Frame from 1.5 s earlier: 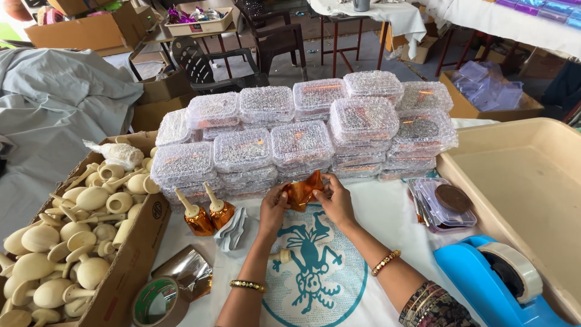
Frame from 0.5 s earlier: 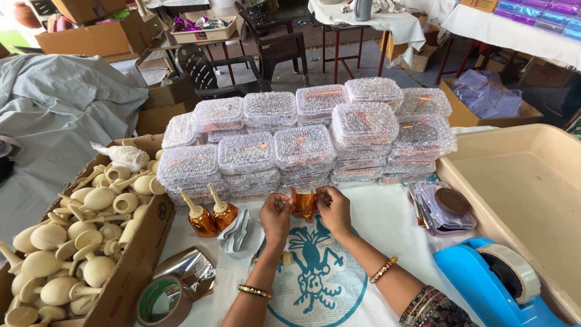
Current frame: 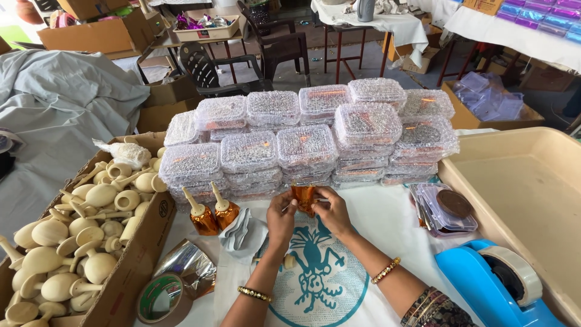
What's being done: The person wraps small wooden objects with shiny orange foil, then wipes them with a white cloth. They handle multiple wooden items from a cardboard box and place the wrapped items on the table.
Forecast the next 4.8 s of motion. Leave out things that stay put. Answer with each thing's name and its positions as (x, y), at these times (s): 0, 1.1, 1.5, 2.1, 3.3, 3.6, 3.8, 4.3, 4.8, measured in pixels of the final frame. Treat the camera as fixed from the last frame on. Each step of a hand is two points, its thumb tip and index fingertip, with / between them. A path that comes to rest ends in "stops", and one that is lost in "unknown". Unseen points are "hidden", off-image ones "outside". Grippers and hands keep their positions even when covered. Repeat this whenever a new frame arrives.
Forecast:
shiny orange foil with small wooden piece: (304, 199) (307, 202) (306, 206) (305, 212) (298, 215) (299, 214) (297, 212) (287, 201) (287, 200)
left hand: (294, 201)/(292, 194) (301, 206)/(297, 197) (307, 211)/(297, 188) (301, 211)/(308, 199) (293, 207)/(303, 198) (292, 209)/(302, 198) (289, 204)/(298, 196) (272, 195)/(282, 190) (271, 195)/(280, 187)
right hand: (313, 203)/(311, 189) (306, 208)/(313, 178) (313, 210)/(314, 174) (311, 205)/(312, 201) (301, 211)/(302, 206) (300, 213)/(302, 197) (305, 210)/(305, 188) (306, 206)/(306, 185) (309, 202)/(310, 183)

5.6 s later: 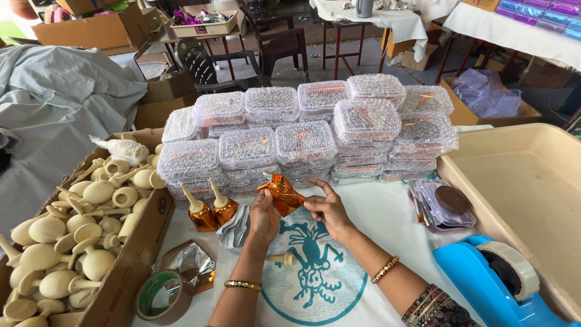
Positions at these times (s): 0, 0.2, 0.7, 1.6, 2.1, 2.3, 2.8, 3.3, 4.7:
shiny orange foil with small wooden piece: (283, 195) (283, 196) (294, 208) (294, 208) (296, 205) (296, 205) (297, 204) (298, 204) (301, 202)
left hand: (268, 191)/(274, 183) (268, 191)/(275, 182) (286, 197)/(293, 189) (287, 194)/(287, 194) (293, 196)/(291, 194) (297, 202)/(292, 197) stops
right hand: (305, 204)/(307, 182) (303, 211)/(304, 193) (302, 210)/(299, 194) (298, 211)/(296, 199) (298, 209)/(296, 187) (301, 209)/(297, 187) (317, 208)/(309, 191) (313, 203)/(306, 188) (294, 211)/(294, 190)

